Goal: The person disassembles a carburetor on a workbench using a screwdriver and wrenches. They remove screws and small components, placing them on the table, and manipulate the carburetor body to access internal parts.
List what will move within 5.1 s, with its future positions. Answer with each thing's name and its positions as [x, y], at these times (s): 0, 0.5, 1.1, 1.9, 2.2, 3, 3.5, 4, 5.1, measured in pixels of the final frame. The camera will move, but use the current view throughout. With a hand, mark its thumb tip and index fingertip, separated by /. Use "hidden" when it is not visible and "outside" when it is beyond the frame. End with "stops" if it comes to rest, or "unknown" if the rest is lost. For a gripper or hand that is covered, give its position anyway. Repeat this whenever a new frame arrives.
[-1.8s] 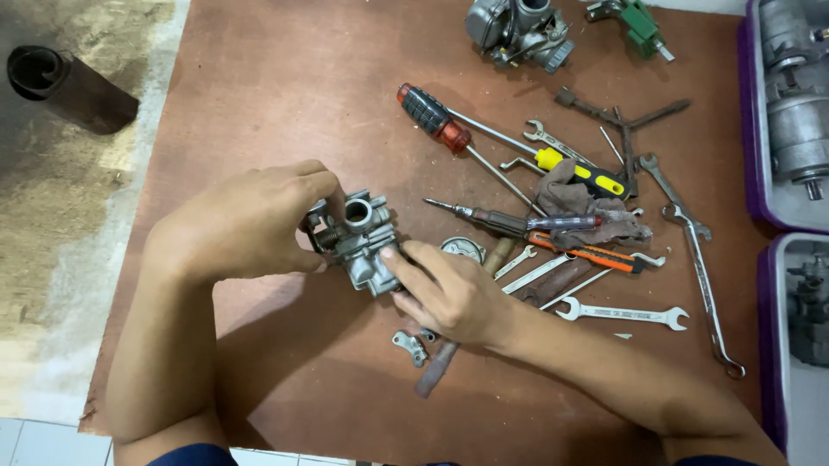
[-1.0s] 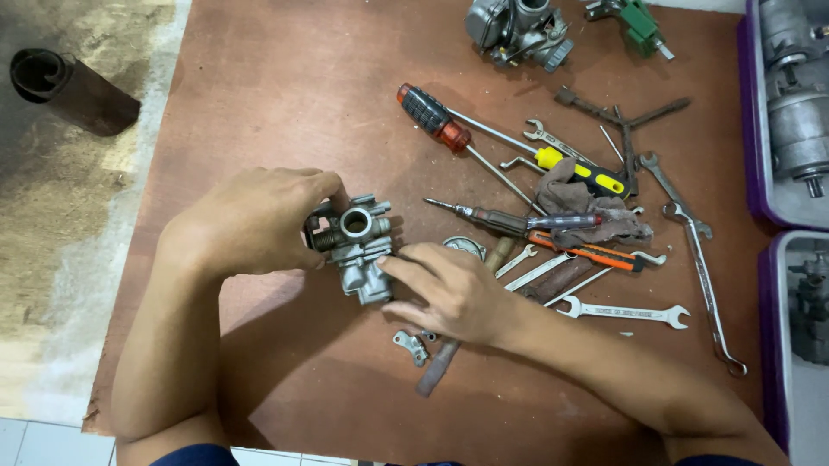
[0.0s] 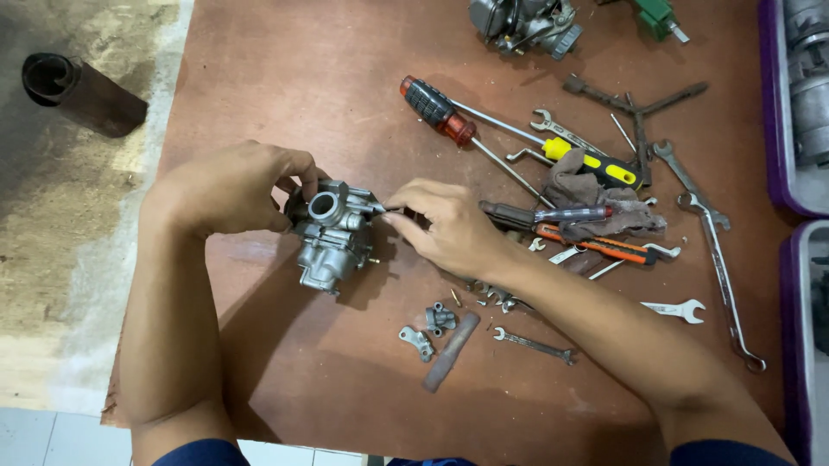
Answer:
silver carburetor body: [332, 233] [333, 236] [351, 246] [352, 247] [355, 248] [346, 255] [347, 253] [352, 251] [355, 255]
small brass screw: [456, 298] [456, 298] [456, 298] [456, 298] [456, 298] [456, 298] [456, 298] hidden [348, 269]
left hand: [275, 223]/[301, 202] [272, 220]/[296, 204] [296, 227]/[332, 210] [309, 227]/[327, 209] [308, 228]/[324, 211] [308, 226]/[326, 216] [310, 226]/[323, 215] [307, 227]/[327, 213] [316, 228]/[337, 220]
right hand: [391, 215]/[384, 207] [388, 222]/[382, 216] [401, 235]/[393, 230] [475, 296]/[478, 296] [412, 271]/[411, 271] [343, 260]/[347, 250] [371, 254]/[372, 247] [450, 309]/[460, 304] [358, 273]/[342, 267]

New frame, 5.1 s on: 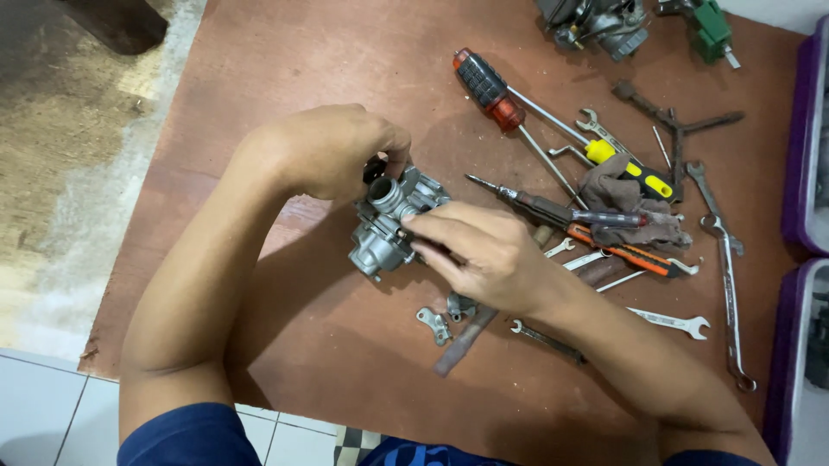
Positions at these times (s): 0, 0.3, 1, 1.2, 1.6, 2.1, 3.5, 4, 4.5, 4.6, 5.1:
clear-handled screwdriver with red shaft: [602, 217] [602, 217] [602, 217] [602, 217] [602, 217] [602, 217] [602, 217] [604, 206] [629, 194] [640, 196] [533, 233]
left hand: [356, 185]/[379, 180] [354, 185]/[380, 183] [355, 186]/[379, 179] [348, 184]/[376, 176] [341, 179]/[380, 169] [341, 181]/[381, 169] [342, 184]/[380, 179] [339, 179]/[378, 178] stops
right hand: [417, 238]/[404, 229] [426, 233]/[420, 227] [455, 225]/[445, 218] [523, 225]/[517, 215] [528, 256]/[519, 245] [583, 238]/[572, 228] [690, 189]/[679, 162] [641, 222]/[636, 193] [674, 210]/[665, 178] [674, 212]/[673, 192] [578, 257]/[591, 220]

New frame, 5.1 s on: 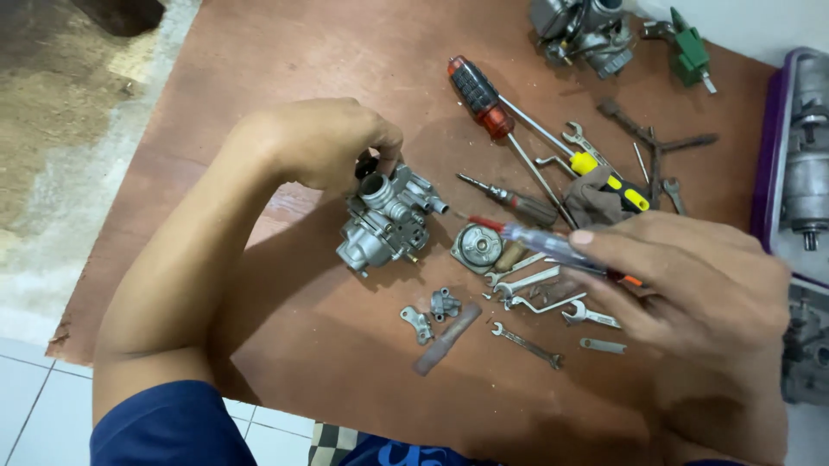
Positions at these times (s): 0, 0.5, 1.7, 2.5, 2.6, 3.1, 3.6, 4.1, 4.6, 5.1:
clear-handled screwdriver with red shaft: [538, 241] [472, 266] [436, 285] [442, 276] [441, 275] [430, 273] [426, 272] [426, 276] [460, 263] [475, 250]
left hand: [334, 175]/[372, 175] [337, 176]/[373, 181] [332, 177]/[371, 183] [338, 175]/[374, 180] [338, 175]/[374, 179] [337, 175]/[373, 183] [331, 176]/[374, 183] [333, 175]/[374, 180] [339, 191]/[363, 177] [349, 233]/[358, 194]
right hand: [572, 267]/[587, 232] [510, 296]/[511, 288] [477, 353]/[444, 320] [462, 311]/[448, 287] [455, 309]/[435, 288] [460, 309]/[431, 272] [455, 304]/[440, 276] [437, 289]/[453, 273] [472, 274]/[485, 255] [494, 264]/[499, 238]

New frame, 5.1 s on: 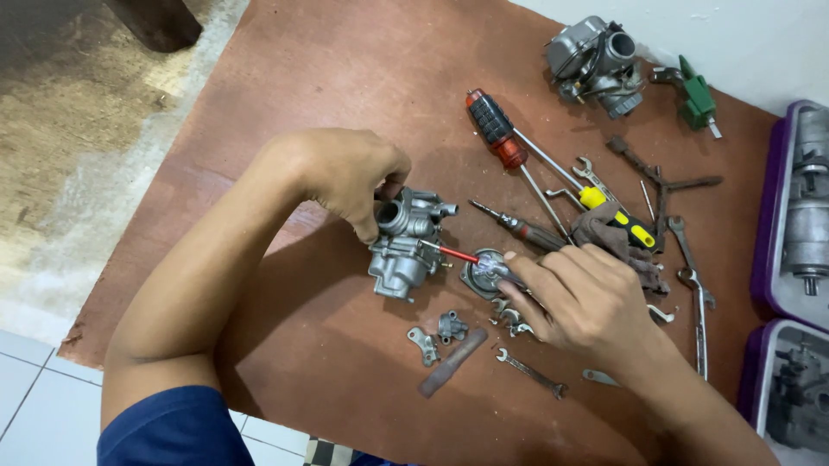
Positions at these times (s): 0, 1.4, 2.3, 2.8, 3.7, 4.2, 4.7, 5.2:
silver carburetor body: [405, 241] [407, 270] stops
clear-handled screwdriver with red shaft: [490, 265] [489, 317] [478, 317] [467, 327] [472, 323] [471, 325] [457, 335] [468, 328]
left hand: [364, 244]/[374, 208] [356, 281]/[392, 231] [353, 278]/[389, 233] [353, 281]/[386, 233] [355, 280]/[389, 233] [352, 282]/[387, 234] [349, 275]/[385, 230] [354, 283]/[387, 235]
right hand: [506, 280]/[511, 255] [505, 321]/[507, 308] [498, 322]/[497, 302] [495, 342]/[479, 312] [503, 339]/[487, 315] [496, 342]/[476, 314] [473, 346]/[473, 320] [497, 358]/[475, 325]

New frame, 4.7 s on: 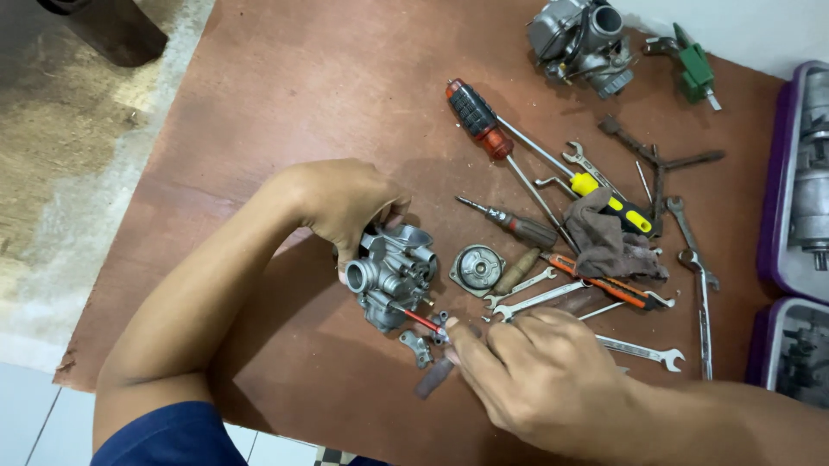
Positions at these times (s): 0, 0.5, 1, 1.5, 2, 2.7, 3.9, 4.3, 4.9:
silver carburetor body: [390, 273] [395, 274] [393, 274] [400, 272] [401, 272] [410, 270] [436, 246] stops
clear-handled screwdriver with red shaft: [443, 334] [454, 327] [454, 328] [515, 276] [465, 203] [480, 215] stops
dark-handled bit screwdriver: [510, 223] [510, 223] [510, 223] [510, 223] [509, 220] [507, 217] [507, 296] [508, 298] [514, 310]
left hand: [337, 276]/[371, 229] [342, 284]/[373, 233] [343, 283]/[373, 237] [349, 291]/[375, 241] [358, 296]/[379, 240] [381, 300]/[391, 236] [422, 276]/[390, 266] [422, 278]/[387, 267] [433, 220]/[406, 219]
right hand: [458, 345]/[456, 319] [482, 357]/[458, 325] [468, 341]/[462, 321] [542, 274]/[532, 264] [472, 218]/[473, 197] [504, 225]/[514, 206] [509, 310]/[513, 288] stops

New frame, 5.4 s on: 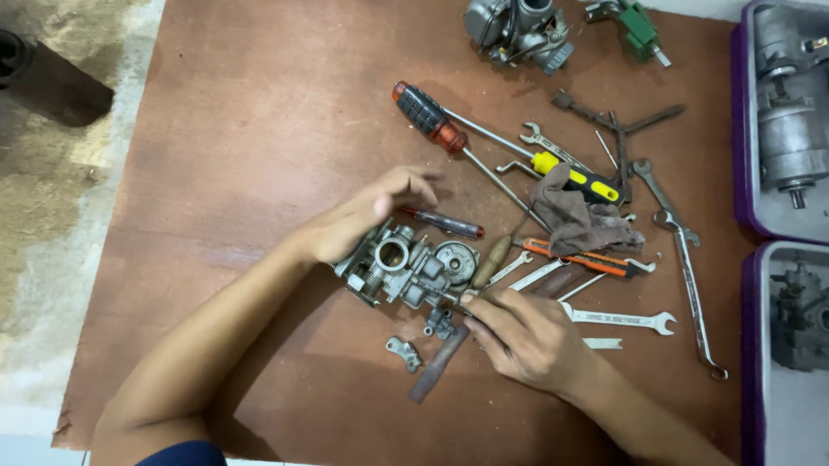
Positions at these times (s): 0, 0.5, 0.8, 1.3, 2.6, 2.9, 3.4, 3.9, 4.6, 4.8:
silver carburetor body: [398, 263] [400, 264] [404, 263] [402, 266] [405, 274] [405, 276] [406, 276] [402, 278] [401, 288] [402, 290]
dark-handled bit screwdriver: [469, 307] [479, 310] [477, 306] [482, 321] [481, 324] [483, 326] [490, 324] [486, 323] [518, 306] [530, 274]
left hand: [385, 200]/[437, 209] [409, 214]/[410, 237] [408, 222]/[387, 239] [405, 222]/[402, 241] [406, 234]/[396, 250] [406, 235]/[400, 252] [404, 234]/[396, 251] [401, 234]/[396, 252] [409, 248]/[410, 267] [412, 248]/[412, 267]
right hand: [475, 316]/[470, 299] [477, 311]/[471, 299] [479, 316]/[469, 298] [473, 325]/[465, 304] [471, 331]/[449, 304] [470, 331]/[452, 306] [470, 330]/[451, 311] [469, 330]/[447, 313] [518, 318]/[486, 298] [524, 282]/[511, 252]

